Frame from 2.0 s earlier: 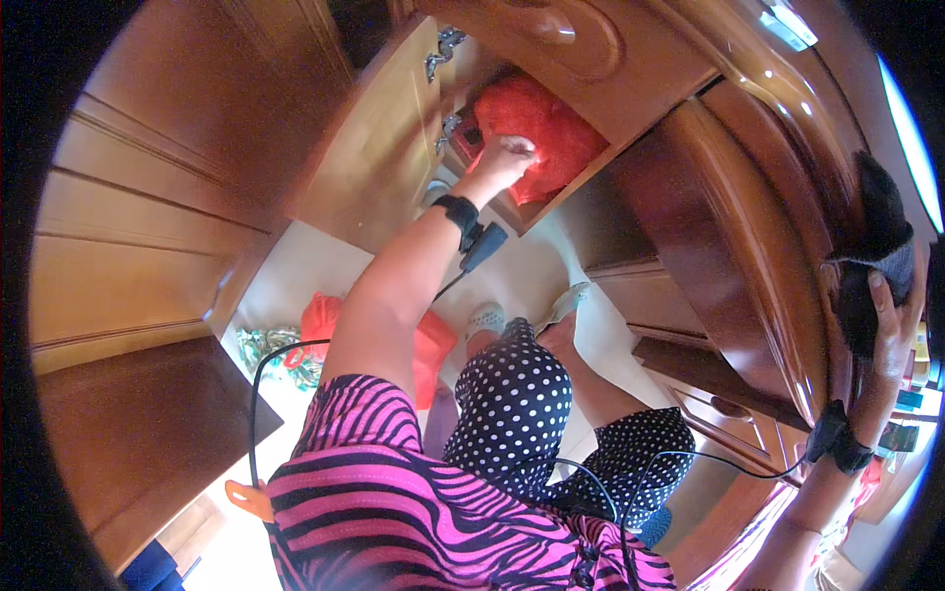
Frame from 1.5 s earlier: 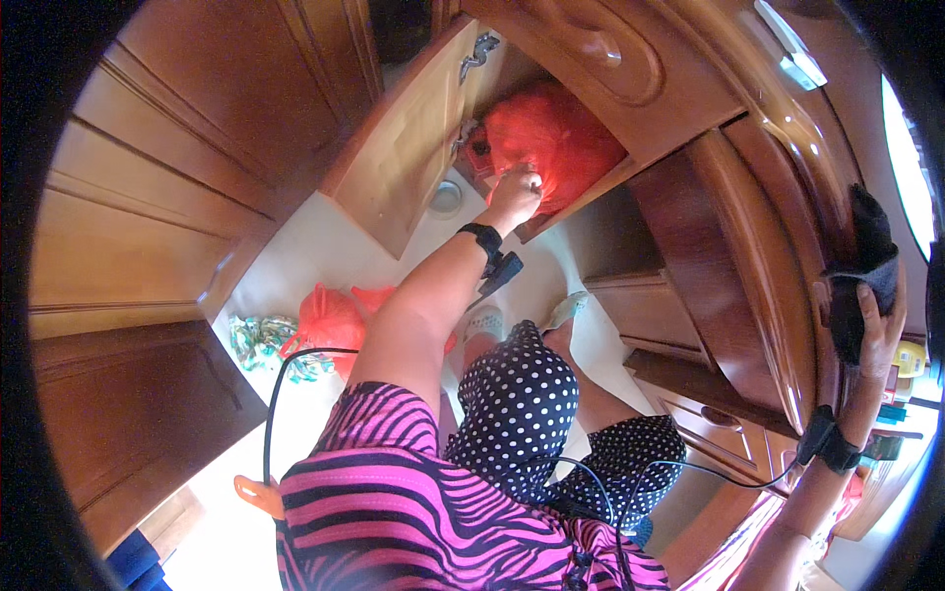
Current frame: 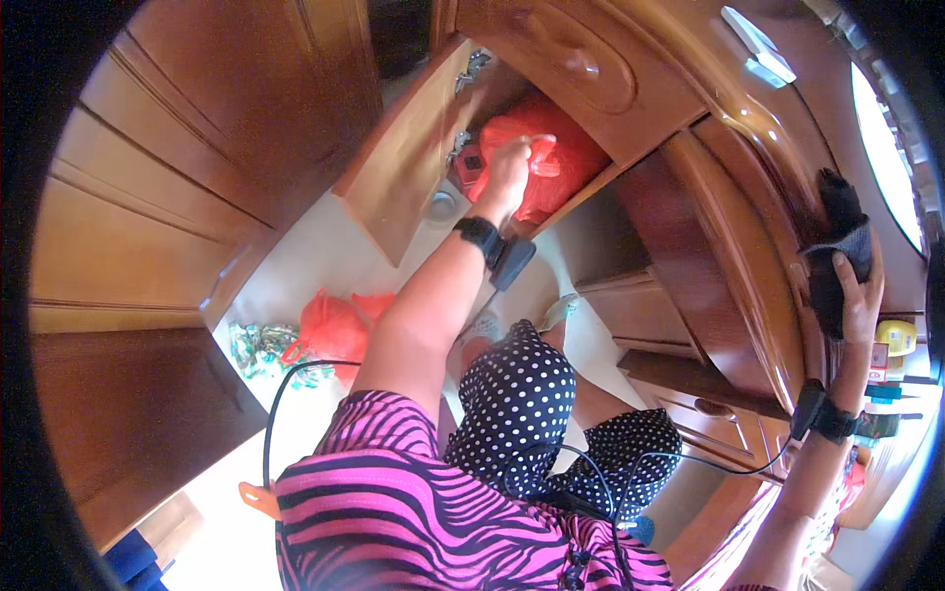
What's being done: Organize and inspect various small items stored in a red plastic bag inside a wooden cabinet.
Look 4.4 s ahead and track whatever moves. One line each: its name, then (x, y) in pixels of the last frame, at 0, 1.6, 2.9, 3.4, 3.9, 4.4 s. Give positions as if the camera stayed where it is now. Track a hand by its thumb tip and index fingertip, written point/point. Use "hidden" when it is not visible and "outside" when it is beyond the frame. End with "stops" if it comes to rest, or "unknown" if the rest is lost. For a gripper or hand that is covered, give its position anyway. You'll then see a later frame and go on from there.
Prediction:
large red plastic bag: (540, 157) (429, 309) (435, 312) (424, 332) (436, 350) (423, 349)
left hand: (517, 149)/(527, 153) (430, 291)/(438, 300) (438, 303)/(433, 298) (420, 316)/(424, 308) (429, 304)/(432, 278) (445, 328)/(445, 299)
right hand: (843, 250)/(861, 222) (837, 224)/(851, 194) (860, 278)/(887, 249) (518, 359)/(523, 301) (500, 294)/(484, 288) (499, 321)/(481, 323)

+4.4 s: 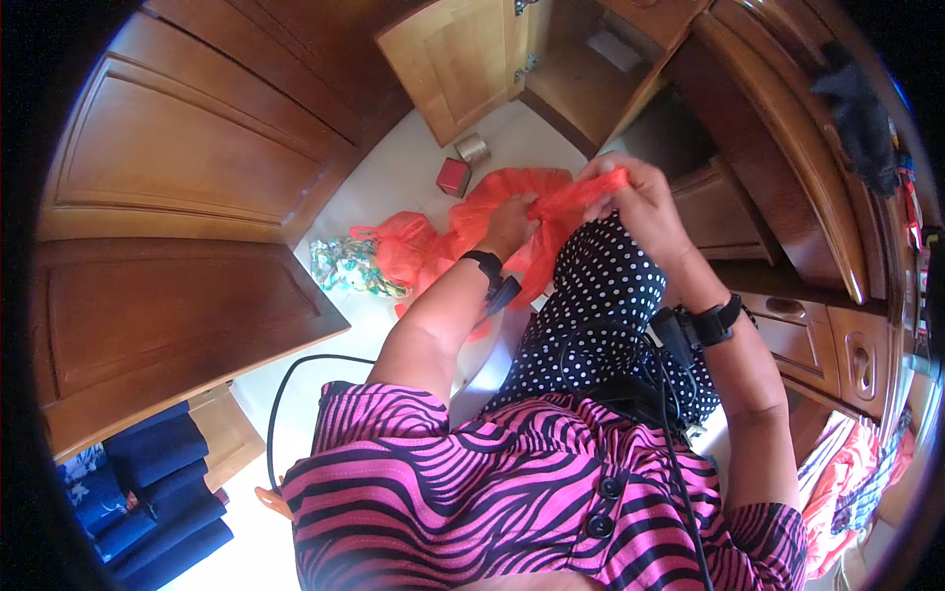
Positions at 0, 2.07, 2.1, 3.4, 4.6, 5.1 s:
large red plastic bag: (520, 225) (727, 269) (729, 271) (714, 287) (746, 303) (730, 293)
left hand: (535, 222)/(536, 194) (782, 286)/(797, 274) (783, 297)/(798, 284) (696, 277)/(707, 262) (689, 200)/(708, 222) (712, 213)/(715, 243)
right hand: (602, 166)/(585, 172) (782, 321)/(797, 288) (780, 321)/(797, 288) (804, 314)/(797, 301) (712, 361)/(684, 351) (728, 329)/(759, 285)

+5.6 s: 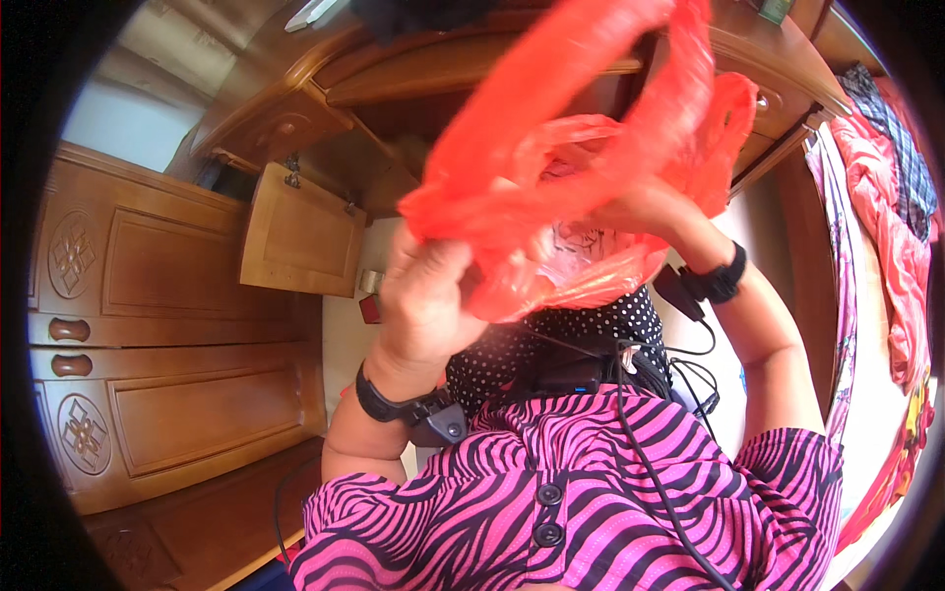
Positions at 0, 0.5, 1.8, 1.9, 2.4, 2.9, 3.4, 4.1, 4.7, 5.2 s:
large red plastic bag: (569, 207) (551, 230) (540, 239) (542, 237) (535, 233) (556, 221) (569, 238) (528, 237) (549, 227) (533, 234)
white printed plastic bag: (573, 244) (555, 261) (584, 178) (588, 177) (592, 202) (554, 258) (545, 236) stops
small knotted red bag of items: hidden (540, 189) (540, 189) (540, 189) (540, 189) (540, 189) hidden hidden (576, 177) (576, 171)
left hand: (443, 221)/(491, 226) (447, 252)/(469, 205) (452, 289)/(473, 244) (455, 278)/(475, 233) (465, 279)/(481, 237) (468, 289)/(497, 251) (451, 312)/(478, 307) (437, 310)/(467, 282) (444, 230)/(461, 207) (443, 233)/(462, 213)
right hand: (575, 225)/(565, 162) (581, 295)/(550, 253) (667, 160)/(657, 151) (673, 167)/(664, 154) (677, 200)/(669, 194) (569, 263)/(553, 249) (543, 208)/(542, 205) (534, 189)/(537, 189) (584, 139)/(580, 137) (623, 133)/(616, 139)

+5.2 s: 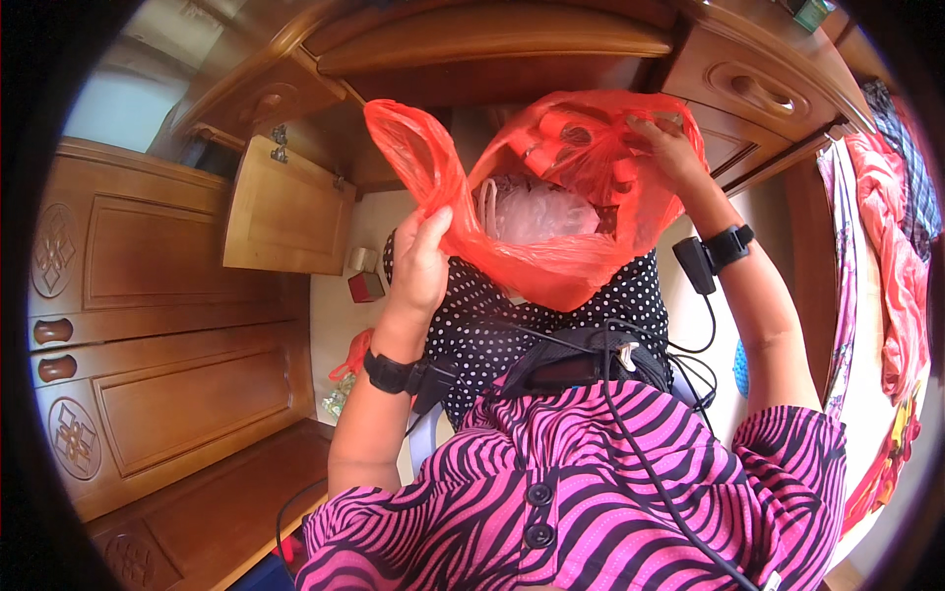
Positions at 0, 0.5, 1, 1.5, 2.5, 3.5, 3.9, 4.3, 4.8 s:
large red plastic bag: (540, 219) (517, 237) (520, 266) (520, 266) (520, 266) (516, 242) (509, 240) (512, 243) (529, 222)
small knotted red bag of items: (583, 151) (569, 172) (559, 171) (484, 211) (535, 177) (643, 205) (622, 212) (591, 262) (618, 213)
left hand: (441, 210)/(461, 189) (455, 238)/(475, 229) (455, 241)/(443, 219) (467, 246)/(452, 210) (402, 221)/(413, 199) (482, 210)/(487, 202) (468, 200)/(477, 197) (503, 192)/(509, 175) (539, 314)/(552, 278)
right hand: (633, 115)/(624, 120) (637, 148)/(616, 147) (655, 143)/(626, 138) (581, 186)/(587, 182) (634, 88)/(621, 65) (692, 154)/(688, 143) (654, 154)/(652, 140) (550, 207)/(557, 197) (629, 138)/(619, 142)

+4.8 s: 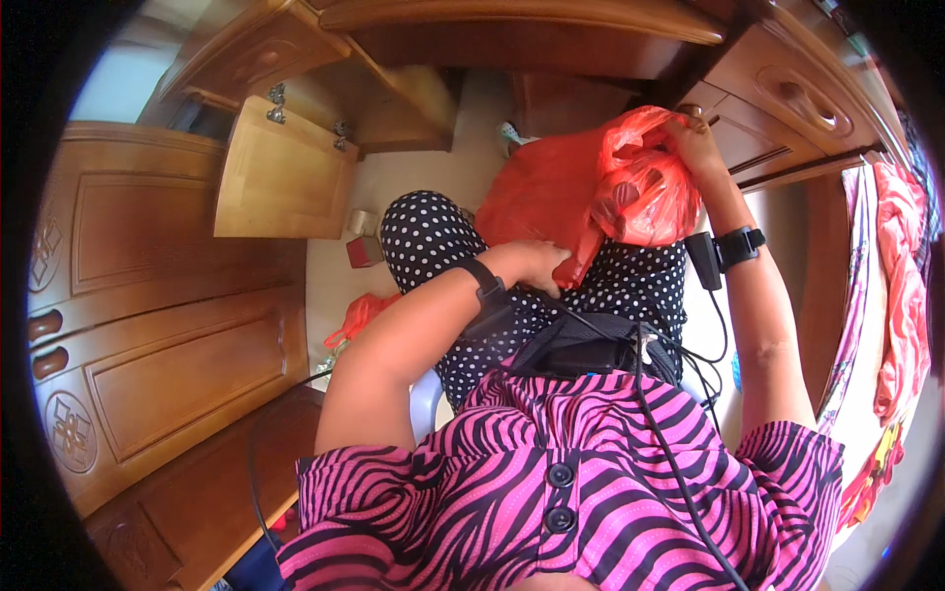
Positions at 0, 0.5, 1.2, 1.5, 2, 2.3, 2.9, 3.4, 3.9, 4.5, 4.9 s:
large red plastic bag: (549, 195) (559, 203) (556, 196) (543, 186) (544, 186) (559, 185) (564, 205) (557, 216) (545, 208) (550, 237) (550, 213)
small knotted red bag of items: (647, 198) (646, 193) (646, 203) (639, 204) (648, 209) (647, 214) (649, 248) (662, 253) (646, 243) (646, 265) (648, 252)
clear zip bag of small bottles: hidden hidden hidden hidden hidden hidden hidden hidden (545, 192) (545, 214) (545, 225)
left hand: (552, 289)/(567, 253) (529, 258)/(529, 256) (481, 182)/(470, 168) (454, 148)/(461, 137) (460, 136)/(472, 116) (590, 208)/(588, 197) (566, 242)/(577, 242) (575, 235)/(582, 233) (552, 179)/(560, 183) (540, 228)/(545, 229) (542, 219)/(546, 220)
right hand: (661, 120)/(650, 122) (660, 118)/(650, 123) (655, 124)/(646, 129) (656, 120)/(652, 126) (676, 125)/(668, 128) (671, 125)/(665, 128) (675, 159)/(668, 163) (685, 156)/(682, 149) (666, 149)/(659, 153) (670, 184)/(664, 187) (672, 174)/(667, 175)

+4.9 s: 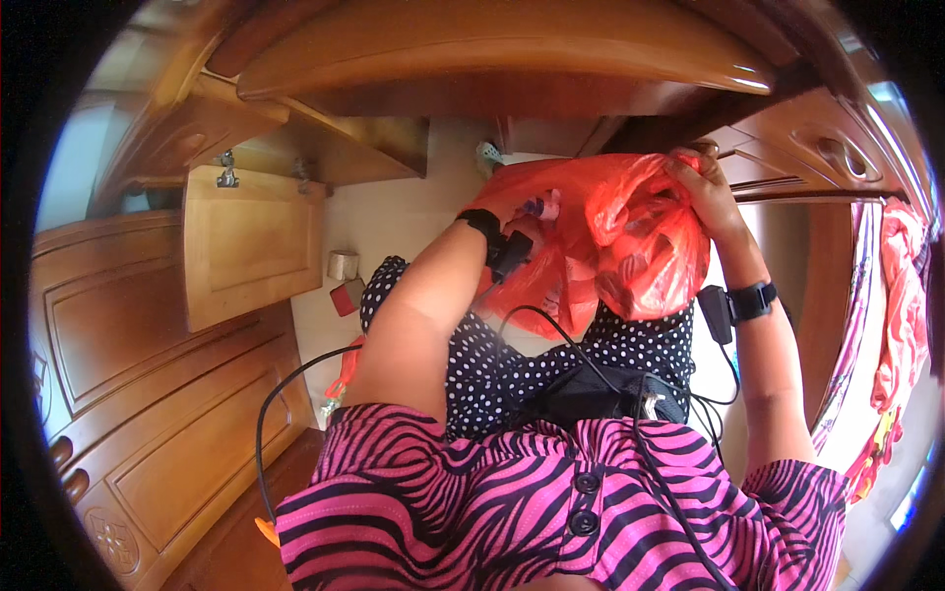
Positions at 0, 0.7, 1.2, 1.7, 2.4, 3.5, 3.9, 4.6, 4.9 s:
large red plastic bag: (549, 236) (558, 207) (552, 214) (585, 291) stops
small knotted red bag of items: (653, 260) (636, 191) (606, 171) (570, 186) (598, 263) stops
clear zip bag of small bottles: (537, 208) (492, 213) (479, 202) (482, 204) (499, 225) (525, 230) (521, 232) (520, 243) (518, 245)
left hand: (533, 204)/(537, 201) (485, 242)/(490, 188) (476, 217)/(475, 179) (481, 229)/(479, 189) (517, 263)/(495, 212) (538, 272)/(517, 226) (531, 264)/(510, 220) (542, 287)/(510, 225) (534, 276)/(510, 220)
right hand: (671, 162)/(665, 163) (637, 95)/(631, 104) (616, 82)/(614, 85) (552, 149)/(545, 123) (567, 256)/(532, 211) (571, 239)/(539, 205) (567, 235)/(541, 208) (571, 257)/(543, 227) (568, 259)/(541, 225)

